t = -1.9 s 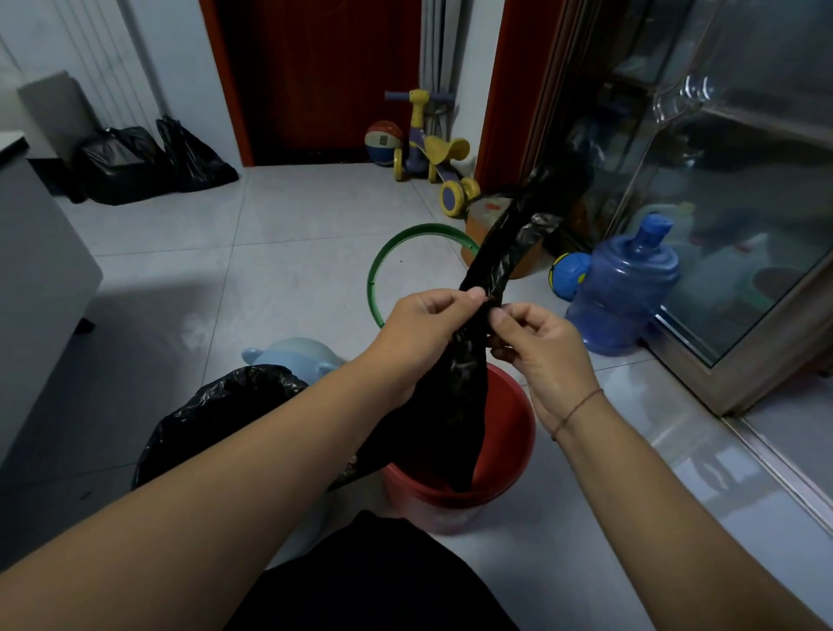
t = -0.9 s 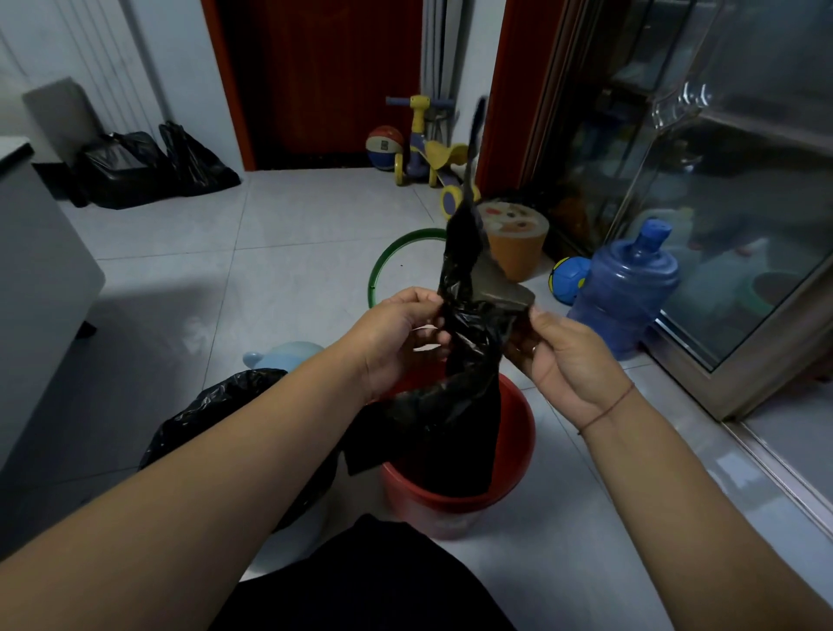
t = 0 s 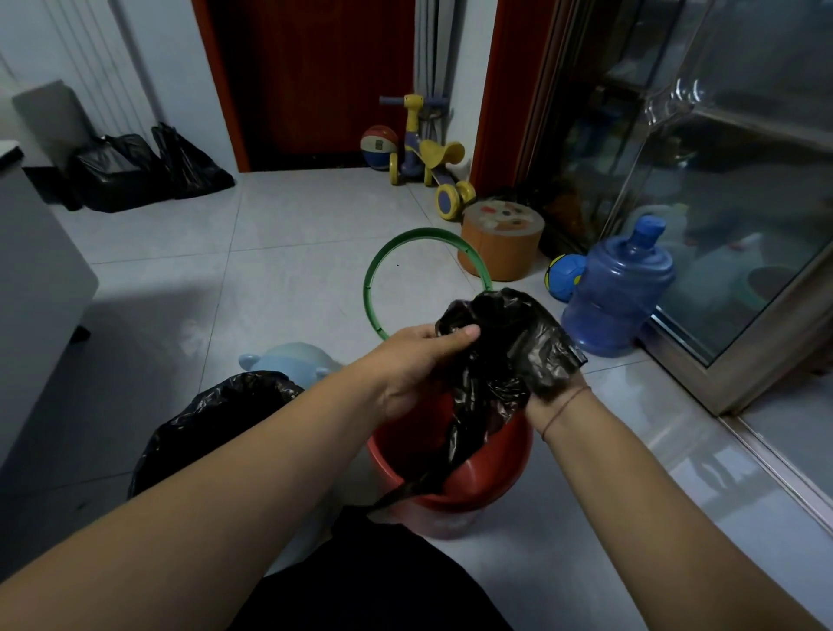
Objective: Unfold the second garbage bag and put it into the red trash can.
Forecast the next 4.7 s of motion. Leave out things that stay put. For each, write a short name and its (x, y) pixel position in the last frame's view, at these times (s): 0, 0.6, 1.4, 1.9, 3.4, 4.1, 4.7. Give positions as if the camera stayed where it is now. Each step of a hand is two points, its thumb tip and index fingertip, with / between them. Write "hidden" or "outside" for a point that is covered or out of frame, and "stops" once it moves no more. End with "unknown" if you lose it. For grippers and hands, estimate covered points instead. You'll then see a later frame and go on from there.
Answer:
black garbage bag: (492, 362) (476, 366) (468, 358) (462, 392) (453, 366) (454, 374) (460, 374)
left hand: (478, 331)/(482, 337) (417, 279)/(438, 331) (406, 304)/(409, 335) (463, 385)/(450, 385) (374, 306)/(380, 324) (379, 379)/(380, 372) (461, 339)/(448, 356)
right hand: (526, 329)/(508, 329) (538, 307)/(494, 328) (560, 314)/(526, 327) (490, 366)/(482, 352) (536, 356)/(521, 355) (518, 359)/(509, 354) (489, 372)/(474, 361)

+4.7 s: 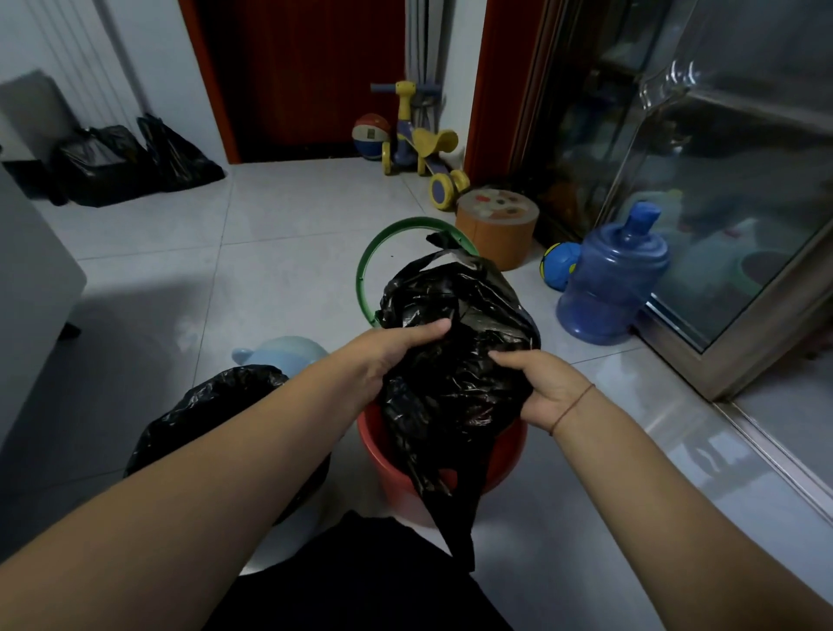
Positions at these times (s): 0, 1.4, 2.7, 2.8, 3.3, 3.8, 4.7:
black garbage bag: (453, 364) (447, 380) (446, 415) (450, 417) (448, 428) (440, 425) (443, 434)
left hand: (453, 329)/(441, 346) (364, 346)/(361, 343) (430, 392)/(423, 386) (426, 422)/(408, 388) (376, 430)/(357, 403) (426, 484)/(415, 485) (398, 479)/(383, 484)
right hand: (482, 362)/(467, 351) (507, 369)/(509, 362) (501, 389)/(493, 377) (496, 408)/(490, 384) (507, 436)/(526, 400) (492, 520)/(477, 499) (522, 482)/(524, 483)

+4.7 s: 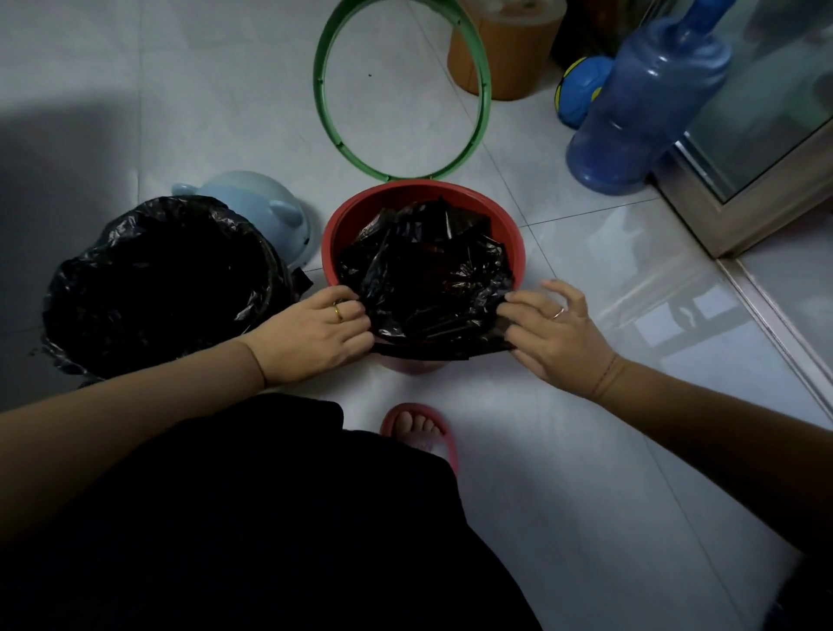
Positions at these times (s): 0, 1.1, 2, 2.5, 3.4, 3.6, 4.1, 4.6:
black garbage bag: (424, 280) (422, 276) (424, 285) (423, 299) (398, 264) (400, 263) (425, 270) (426, 283)
left hand: (371, 328)/(355, 333) (320, 303)/(320, 308) (311, 326)/(318, 317) (317, 347)/(339, 337) (345, 251)/(327, 220) (351, 241)/(320, 210) (378, 212)/(349, 192) (380, 196)/(369, 203)
right hand: (511, 332)/(513, 333) (525, 300)/(503, 303) (552, 325)/(511, 307) (553, 349)/(504, 331) (470, 251)/(472, 237) (467, 231)/(476, 211) (483, 228)/(487, 223) (495, 177)/(475, 213)

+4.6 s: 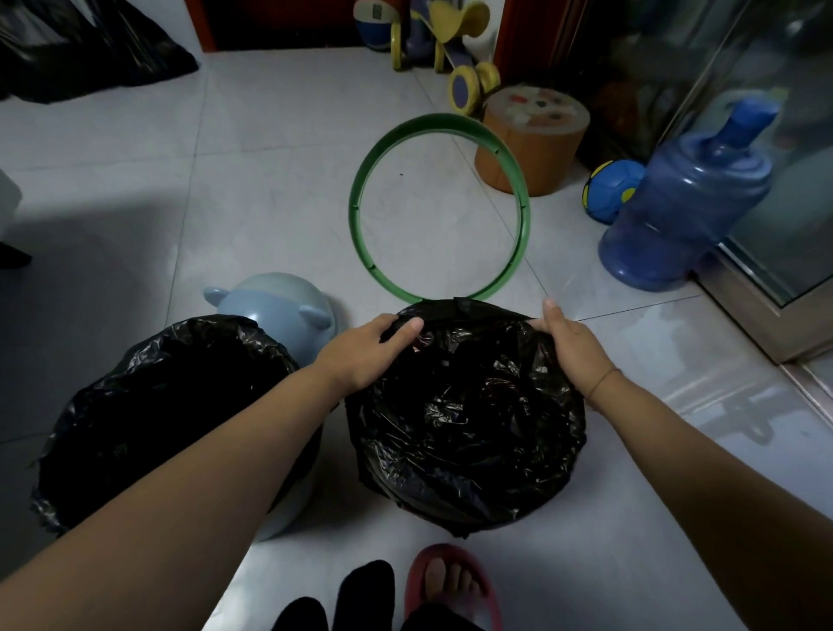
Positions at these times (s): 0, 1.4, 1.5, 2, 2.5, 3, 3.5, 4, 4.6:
black garbage bag: (466, 410) (460, 422) (462, 432) (473, 428) (479, 440) (475, 429) (472, 433) (476, 429) (462, 379)
green trash can ring: (439, 211) (439, 211) (439, 211) (439, 211) (439, 211) (439, 211) (439, 211) (439, 211) (464, 205)
left hand: (420, 320)/(404, 316) (385, 297)/(399, 343) (376, 318)/(398, 357) (439, 375)/(432, 347) (446, 411)/(437, 357) (459, 497)/(426, 438) (455, 504)/(426, 400) (502, 453)/(466, 443) (321, 218)/(363, 240)
right hand: (543, 298)/(518, 328) (528, 296)/(504, 345) (545, 319)/(519, 367) (447, 442)/(441, 433) (453, 430)/(450, 417) (504, 463)/(493, 426) (493, 446)/(476, 393) (473, 438)/(464, 422) (596, 222)/(543, 234)

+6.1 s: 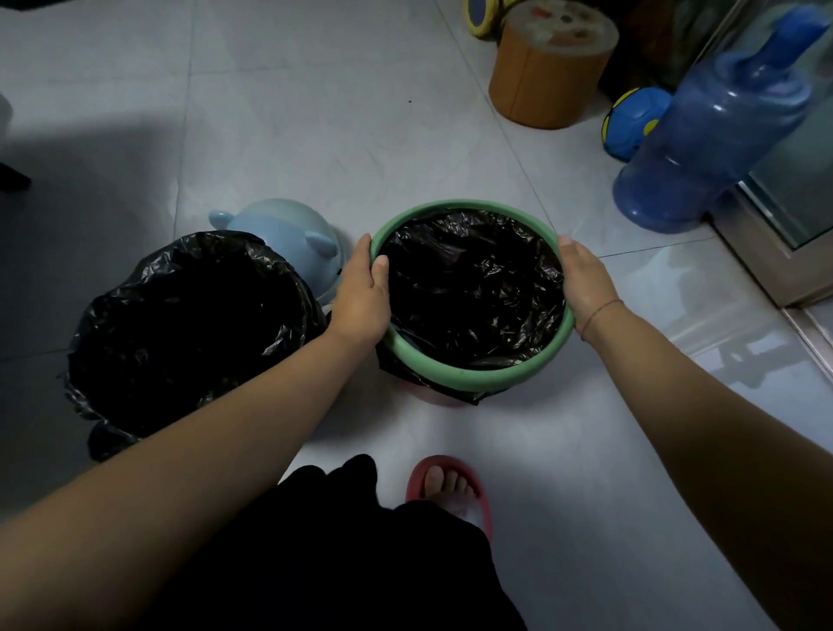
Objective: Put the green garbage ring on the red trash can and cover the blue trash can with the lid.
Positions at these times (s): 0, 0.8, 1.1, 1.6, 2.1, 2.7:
green trash can ring: (471, 295) (494, 296) stops
blue bear-shaped lid: (284, 238) (284, 238) (275, 239) (230, 174) (97, 178) (170, 325)
left hand: (381, 252)/(370, 232) (176, 225)/(176, 219) (224, 227)/(215, 206) (151, 158)/(134, 152) outside outside
right hand: (561, 234)/(539, 245) (310, 248)/(328, 236) (317, 248)/(327, 247) (281, 152)/(296, 153) (173, 72)/(195, 76) (227, 244)/(243, 243)

